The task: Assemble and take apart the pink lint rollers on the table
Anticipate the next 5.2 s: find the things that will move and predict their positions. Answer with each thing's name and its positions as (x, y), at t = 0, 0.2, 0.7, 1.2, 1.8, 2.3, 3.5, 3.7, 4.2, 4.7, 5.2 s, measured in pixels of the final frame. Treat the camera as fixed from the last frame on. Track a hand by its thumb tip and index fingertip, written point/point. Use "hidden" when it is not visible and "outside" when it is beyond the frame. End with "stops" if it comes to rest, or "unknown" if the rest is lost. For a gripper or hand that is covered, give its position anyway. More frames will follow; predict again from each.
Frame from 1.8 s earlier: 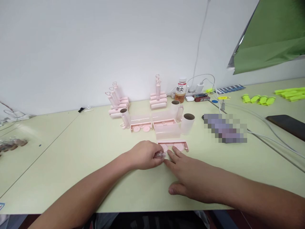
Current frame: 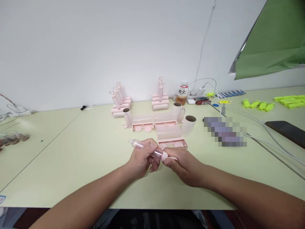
clear roller handle tube: (147, 148) (143, 149) (145, 138) (157, 142) (158, 141) (160, 143) (188, 129) stops
pink heart-loop handle cap: (168, 157) (166, 165) (163, 177) (161, 180) (192, 136) (189, 133) hidden hidden hidden (190, 134) (190, 134)
left hand: (155, 142)/(157, 154) (151, 141)/(154, 153) (157, 142)/(152, 147) (163, 151)/(154, 151) (162, 148)/(158, 146) (163, 150)/(158, 149) (164, 159)/(162, 158) (164, 159)/(163, 159) (165, 160)/(163, 160) (166, 159)/(165, 156) (165, 162)/(165, 160)
right hand: (165, 162)/(164, 172) (164, 168)/(172, 173) (159, 188)/(174, 186) (159, 189)/(172, 189) (193, 138)/(207, 137) (187, 135)/(198, 138) (185, 126)/(191, 129) (184, 127)/(191, 131) (186, 132)/(195, 135) (187, 159)/(194, 160) (181, 165)/(185, 167)

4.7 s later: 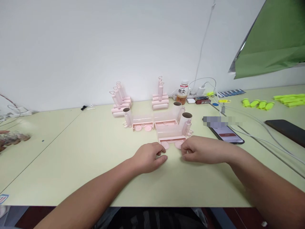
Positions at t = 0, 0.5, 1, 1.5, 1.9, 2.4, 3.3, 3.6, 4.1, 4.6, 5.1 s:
pink roller head frame: (160, 102) (160, 102) (160, 102) (160, 102) (162, 102) (159, 86) (189, 131) (198, 120) (187, 128) (182, 131) (160, 147)
translucent roller cover: (161, 106) (161, 106) (161, 106) (161, 106) (162, 106) (161, 95) (143, 134) (147, 134) (148, 132) (148, 132) (142, 134)
white lint roll with cardboard core: hidden hidden hidden hidden hidden (160, 94) (177, 131) (185, 119) (176, 127) (172, 131) (153, 139)
clear roller handle tube: (161, 92) (161, 92) (161, 92) (161, 92) (161, 92) (151, 70) (228, 134) (238, 127) (224, 131) (216, 132) (184, 172)
pink heart-loop handle cap: (161, 83) (161, 83) (161, 83) (161, 83) (161, 83) (147, 49) (279, 138) (284, 132) (275, 135) (262, 133) (216, 204)
left hand: (166, 158)/(165, 155) (166, 161)/(166, 159) (163, 145)/(163, 146) (156, 107)/(152, 99) (157, 111)/(154, 105) (154, 100)/(150, 93) (148, 135)/(148, 123) (144, 139)/(146, 129) (144, 138)/(147, 130) (147, 138)/(147, 130) (161, 151)/(161, 138)
right hand: (187, 158)/(195, 158) (181, 163)/(186, 166) (177, 163)/(184, 164) (175, 164)/(180, 163) (174, 165)/(176, 163) (173, 145)/(179, 149) (203, 130)/(196, 114) (211, 118)/(210, 108) (199, 125)/(196, 117) (192, 129)/(188, 121) (177, 144)/(175, 141)

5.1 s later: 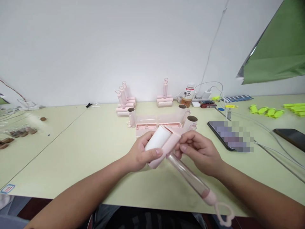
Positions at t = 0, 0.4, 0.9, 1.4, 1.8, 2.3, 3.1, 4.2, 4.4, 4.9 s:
pink roller head frame: (166, 148) (174, 163) (172, 162) (168, 159) (204, 178) (203, 177) (194, 177) (201, 187) (202, 186) (201, 176)
white lint roll with cardboard core: (157, 140) (167, 153) (167, 145) (157, 134) (163, 145) (162, 148) (162, 152) (159, 141) (161, 149) (169, 146)
pink round end disc: hidden hidden (176, 137) (162, 122) (179, 143) (179, 148) (175, 149) (168, 163) stops
clear roller handle tube: (188, 175) (183, 186) (184, 186) (181, 182) (220, 179) (217, 174) (212, 177) (215, 176) (215, 176) (217, 173)
pink heart-loop handle cap: (220, 210) (197, 214) (197, 216) (194, 211) hidden hidden hidden hidden hidden hidden
left hand: (165, 152)/(165, 139) (171, 168)/(172, 148) (171, 155)/(169, 140) (164, 144)/(161, 133) (166, 156)/(156, 145) (164, 157)/(157, 146) (161, 162)/(160, 153) (160, 150)/(161, 144) (163, 159)/(165, 149) (157, 153)/(164, 143)
right hand: (181, 147)/(179, 144) (177, 157)/(181, 148) (176, 146)/(184, 143) (172, 143)/(171, 143) (177, 141)/(168, 137) (176, 147)/(168, 147) (178, 148)/(166, 147) (174, 163)/(175, 163) (174, 162)/(166, 146) (178, 150)/(173, 143)

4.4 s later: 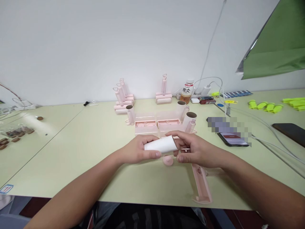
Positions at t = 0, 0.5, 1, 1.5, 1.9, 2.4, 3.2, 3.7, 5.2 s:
pink roller head frame: (201, 182) (200, 172) (199, 171) (197, 170) (197, 170) (198, 171) (195, 171) (190, 178) (155, 141)
white lint roll with cardboard core: (160, 146) (168, 143) (170, 141) (168, 143) (169, 142) (133, 126) (128, 124) stops
pink round end disc: hidden (153, 147) (152, 146) (151, 152) (152, 156) stops
clear roller handle tube: (214, 172) (217, 169) (216, 169) (215, 169) (215, 168) (215, 169) (213, 168) (202, 170) hidden
left hand: (162, 156)/(164, 146) (156, 150)/(163, 140) (156, 149)/(162, 139) (151, 158)/(156, 149) (159, 163)/(158, 150) (131, 118)/(130, 117) (128, 118)/(123, 116) (198, 172)/(192, 176) (149, 142)/(146, 146)
right hand: (173, 159)/(165, 143) (177, 146)/(172, 139) (178, 144)/(172, 137) (176, 146)/(171, 139) (176, 145)/(171, 138) (176, 144)/(169, 130) (175, 143)/(168, 137) (179, 145)/(172, 143) unknown

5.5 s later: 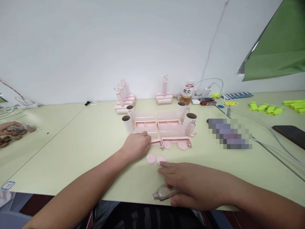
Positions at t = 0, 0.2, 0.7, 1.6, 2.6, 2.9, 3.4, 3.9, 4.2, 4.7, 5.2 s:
pink roller head frame: (155, 142) (155, 143) (155, 144) (153, 144) (152, 143) (152, 143) (150, 143) (149, 143) stops
pink round end disc: (161, 160) (156, 155) (154, 149) (155, 147) stops
pink round end disc: (151, 158) (146, 157) (144, 157) (143, 157) (144, 154) (144, 154) hidden hidden hidden (141, 147) (141, 147)
clear roller handle tube: (165, 193) (156, 185) (148, 177) (148, 172) (148, 171) (149, 171) (148, 171) (148, 171) (149, 170) (147, 162) (148, 147)
pink heart-loop handle cap: hidden hidden hidden hidden hidden hidden hidden hidden hidden (164, 168) (168, 162)
left hand: (149, 142)/(146, 145) (150, 142)/(146, 145) (150, 142)/(146, 145) (143, 153)/(146, 146) (144, 153)/(140, 154) (143, 155)/(139, 155) (139, 153)/(135, 158) (140, 147)/(137, 153) (142, 148)/(141, 152) (147, 164)/(145, 162) (160, 153)/(158, 152)
right hand: (171, 205)/(168, 196) (162, 196)/(162, 187) (152, 186)/(154, 176) (151, 182)/(153, 171) (152, 182)/(154, 171) (152, 181)/(154, 171) (152, 182)/(154, 172) (152, 182)/(154, 172) (152, 180)/(154, 170) (154, 174)/(160, 176) (161, 172)/(169, 175)

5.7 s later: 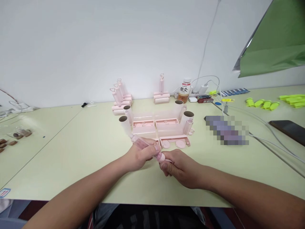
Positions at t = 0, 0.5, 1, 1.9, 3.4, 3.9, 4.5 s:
pink roller head frame: (145, 145) (145, 145) (145, 145) (145, 145) (145, 145) (155, 144) (154, 143)
clear roller handle tube: (146, 146) (134, 148) (123, 132) stops
pink heart-loop handle cap: (163, 158) (163, 170) (158, 168) (161, 170) (121, 136) stops
left hand: (162, 148)/(156, 160) (146, 143)/(149, 155) (131, 133)/(123, 138) (163, 178)/(163, 177) (126, 154)/(117, 159) (153, 143)/(151, 146) (150, 143)/(155, 136)
right hand: (158, 165)/(166, 174) (159, 178)/(166, 181) (158, 175)/(169, 178) (158, 176)/(161, 181) (160, 177)/(159, 180) (160, 173)/(162, 177) (162, 174)/(162, 177)

